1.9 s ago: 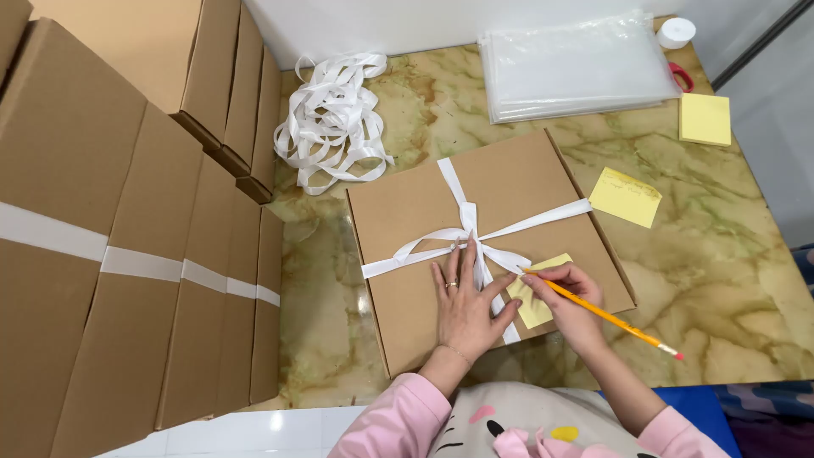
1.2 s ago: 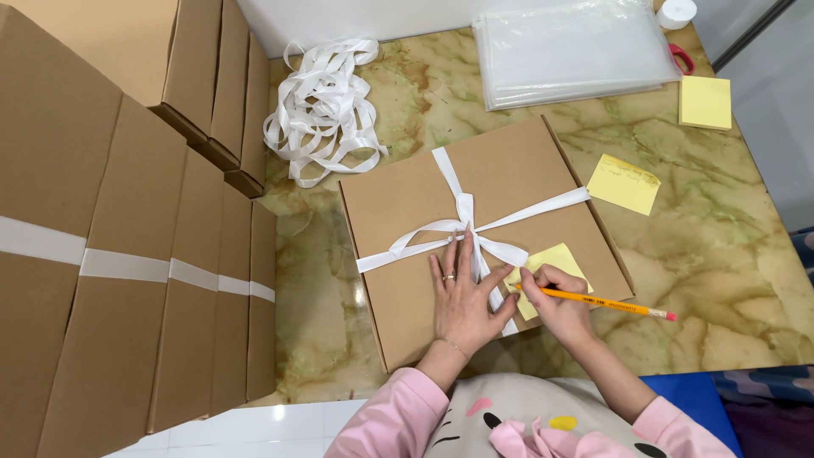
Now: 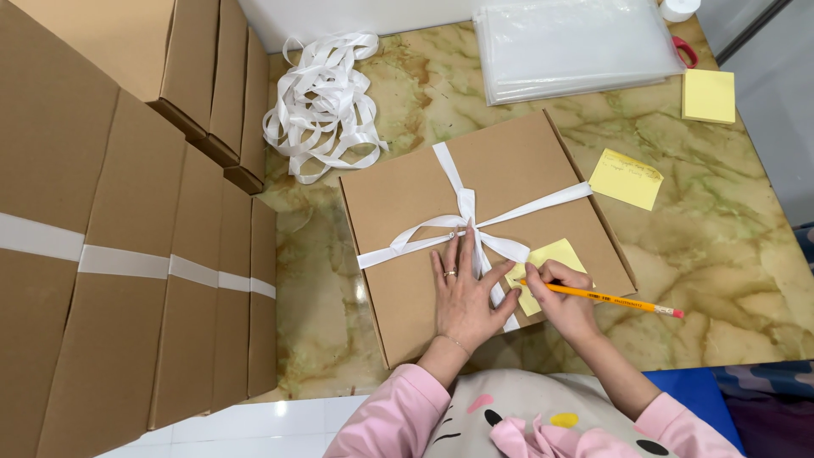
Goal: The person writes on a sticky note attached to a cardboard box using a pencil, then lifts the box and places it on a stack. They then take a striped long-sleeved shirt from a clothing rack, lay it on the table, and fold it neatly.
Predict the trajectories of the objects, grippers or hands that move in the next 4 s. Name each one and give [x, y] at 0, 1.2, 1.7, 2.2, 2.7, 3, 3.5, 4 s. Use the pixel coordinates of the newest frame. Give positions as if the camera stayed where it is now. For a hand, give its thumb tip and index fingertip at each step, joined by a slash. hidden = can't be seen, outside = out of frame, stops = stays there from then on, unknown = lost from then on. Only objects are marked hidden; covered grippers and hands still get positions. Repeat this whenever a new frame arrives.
yellow pencil with pink eraser: [598, 296] [600, 297] [600, 300] [603, 302] [615, 288] stops
right hand: [529, 268]/[544, 295] [535, 266]/[547, 296] [537, 264]/[550, 296] [542, 262]/[552, 294] [542, 258]/[554, 286] stops

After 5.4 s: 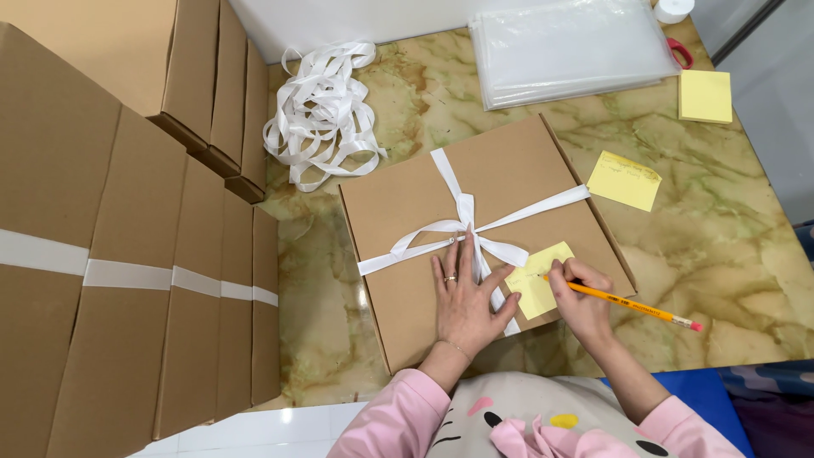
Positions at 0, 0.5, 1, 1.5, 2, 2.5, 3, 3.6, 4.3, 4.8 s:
yellow pencil with pink eraser: [617, 300] [617, 300] [617, 302] [621, 298] [644, 287] [632, 286] [633, 287] [635, 288] [645, 287] [650, 281]
right hand: [559, 263]/[571, 295] [560, 261]/[570, 294] [560, 260]/[570, 293] [556, 260]/[564, 289] [571, 249]/[578, 277] [560, 257]/[569, 282] [562, 255]/[571, 282] [567, 254]/[575, 282] [574, 251]/[580, 277] [575, 248]/[583, 274]

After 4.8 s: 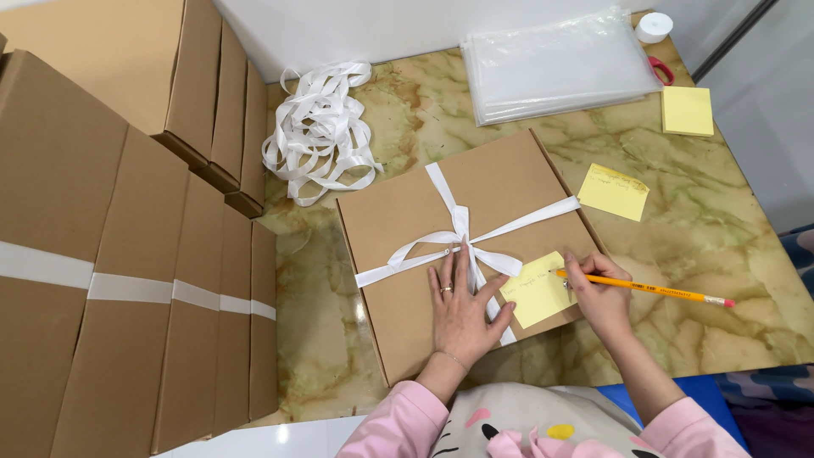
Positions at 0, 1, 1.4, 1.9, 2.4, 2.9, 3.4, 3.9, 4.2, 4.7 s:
yellow pencil with pink eraser: [641, 288] [641, 290] [638, 292] [640, 293] [638, 293] [637, 292] [604, 308] stops
right hand: [567, 257]/[576, 282] [572, 260]/[581, 284] [572, 261]/[578, 286] [577, 258]/[582, 284] [576, 262]/[581, 286] [566, 257]/[575, 284] [528, 286]/[542, 309] stops

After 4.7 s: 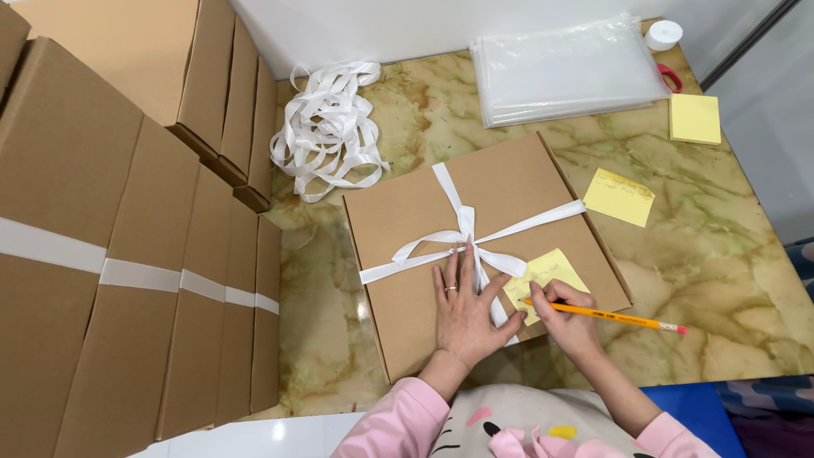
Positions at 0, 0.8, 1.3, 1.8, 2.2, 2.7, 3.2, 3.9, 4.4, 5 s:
right hand: [533, 287]/[547, 315] [539, 281]/[552, 305] [536, 285]/[549, 310] [543, 283]/[555, 308] [544, 282]/[555, 308] [545, 282]/[557, 309] [548, 281]/[559, 308] [552, 279]/[565, 308] [554, 279]/[567, 308] [549, 279]/[560, 307]

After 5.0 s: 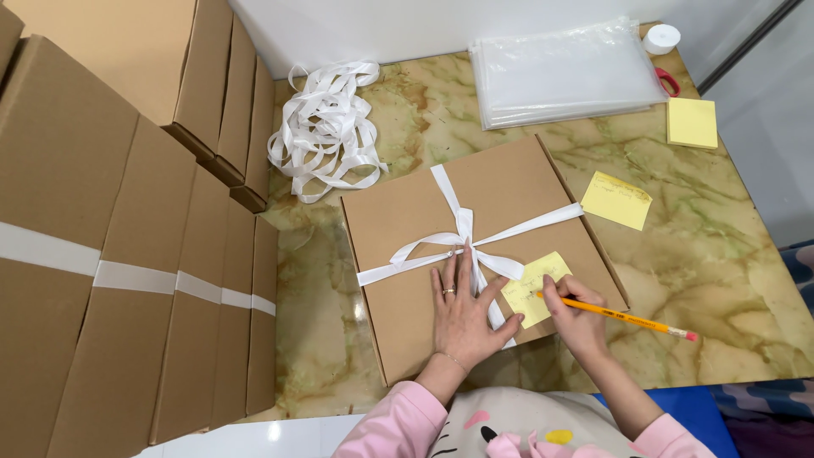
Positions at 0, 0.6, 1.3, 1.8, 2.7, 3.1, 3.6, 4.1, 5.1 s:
yellow pencil with pink eraser: [614, 314] [629, 309] [624, 313] [623, 314] [625, 316] [625, 318] [632, 319] [627, 319] [640, 305]
right hand: [547, 281]/[558, 310] [559, 275]/[568, 304] [559, 280]/[569, 308] [558, 277]/[566, 306] [567, 278]/[575, 307] [567, 277]/[574, 307] [572, 275]/[576, 305] [570, 277]/[575, 306] [570, 269]/[578, 294]

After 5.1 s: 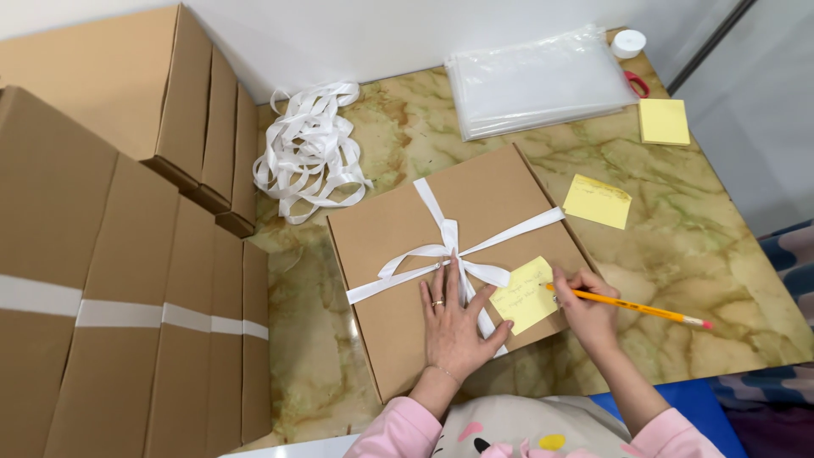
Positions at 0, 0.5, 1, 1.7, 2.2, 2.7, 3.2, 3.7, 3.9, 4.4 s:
yellow pencil with pink eraser: [626, 304] [630, 304] [625, 306] [718, 261] [620, 263] stops
yellow sticky note: [529, 295] [529, 295] [529, 295] [529, 295] [529, 295] [529, 295] [525, 291] [523, 291] [527, 292] [513, 272]
left hand: [512, 323]/[494, 289] [508, 321]/[496, 287] [508, 321]/[495, 288] [507, 324]/[497, 289] [508, 323]/[497, 289] [503, 318]/[494, 285] [500, 318]/[491, 279] [493, 313]/[490, 275] [485, 278]/[479, 264] [478, 244]/[471, 241]
right hand: [556, 273]/[567, 297] [564, 272]/[580, 300] [566, 284]/[587, 300] [679, 245]/[675, 280] [614, 275]/[627, 285] [629, 251]/[638, 242] [508, 320]/[504, 289] [508, 318]/[509, 290] [518, 314]/[517, 293] [510, 299]/[501, 272]

